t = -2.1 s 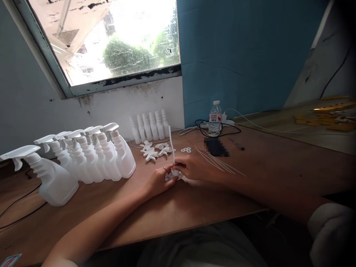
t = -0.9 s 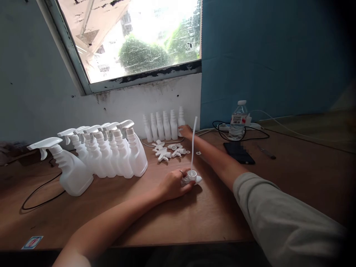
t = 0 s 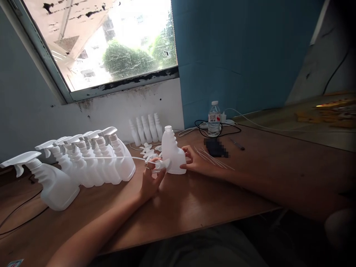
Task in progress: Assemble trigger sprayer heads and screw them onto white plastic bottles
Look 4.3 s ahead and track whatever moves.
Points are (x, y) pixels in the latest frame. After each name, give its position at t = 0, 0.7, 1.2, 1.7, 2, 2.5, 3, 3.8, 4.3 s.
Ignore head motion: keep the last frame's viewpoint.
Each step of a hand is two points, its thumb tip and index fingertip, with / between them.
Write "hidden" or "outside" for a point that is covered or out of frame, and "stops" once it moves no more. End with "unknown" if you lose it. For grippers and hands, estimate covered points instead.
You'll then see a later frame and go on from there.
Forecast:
white trigger sprayer head with dip tube: (160, 165) (178, 192) (312, 6) (259, 31) (259, 27) (178, 100) (167, 122) (164, 124) (164, 125)
left hand: (164, 169)/(160, 161) (172, 194)/(179, 177) (171, 163)/(164, 149) (172, 165)/(168, 154) (172, 166)/(168, 155) (173, 169)/(168, 156) (171, 165)/(167, 154) (164, 120)/(163, 119) (163, 121)/(161, 123)
right hand: (180, 166)/(181, 153) (187, 196)/(184, 196) (314, 9)/(306, 14) (268, 31)/(263, 36) (266, 30)/(261, 35) (178, 110)/(178, 102) (166, 127)/(166, 122) (164, 132)/(162, 127) (160, 133)/(159, 133)

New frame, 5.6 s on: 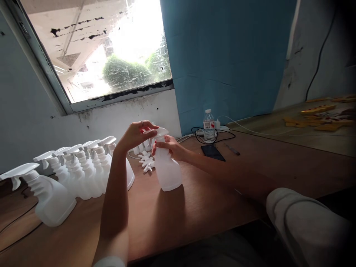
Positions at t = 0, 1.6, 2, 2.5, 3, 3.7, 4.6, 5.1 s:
white trigger sprayer head with dip tube: (161, 134) (139, 112) (114, 112) (113, 113) (43, 152) (39, 167) stops
white plastic bottle: (167, 170) (168, 158) (139, 159) (135, 163) (71, 194) (60, 197) (60, 199) (61, 202)
left hand: (159, 132)/(157, 131) (127, 105)/(130, 109) (102, 106)/(106, 105) (99, 107)/(104, 105) (27, 153)/(25, 145) (36, 169)/(34, 167) unknown
right hand: (157, 144)/(156, 146) (122, 200)/(109, 190) (127, 219)/(110, 205) (133, 244)/(125, 236) (159, 232)/(165, 227) (193, 181)/(195, 188) (192, 147)/(191, 153) (180, 154)/(180, 153)

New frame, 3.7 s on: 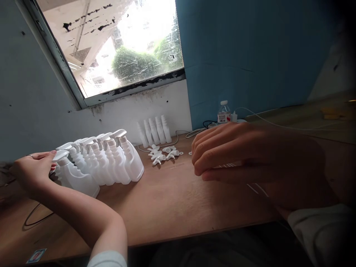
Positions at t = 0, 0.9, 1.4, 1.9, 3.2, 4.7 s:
white trigger sprayer head: (174, 154) (174, 154) (174, 154) (176, 154) (182, 166) (183, 168)
small white gasket ring: (196, 153) (196, 153) (196, 153) (197, 154) (184, 164) hidden
right hand: (206, 177)/(208, 184) (206, 141)/(204, 148) (190, 148)/(190, 148) (198, 157)/(196, 157) (189, 167)/(185, 167) (207, 160)/(219, 159)

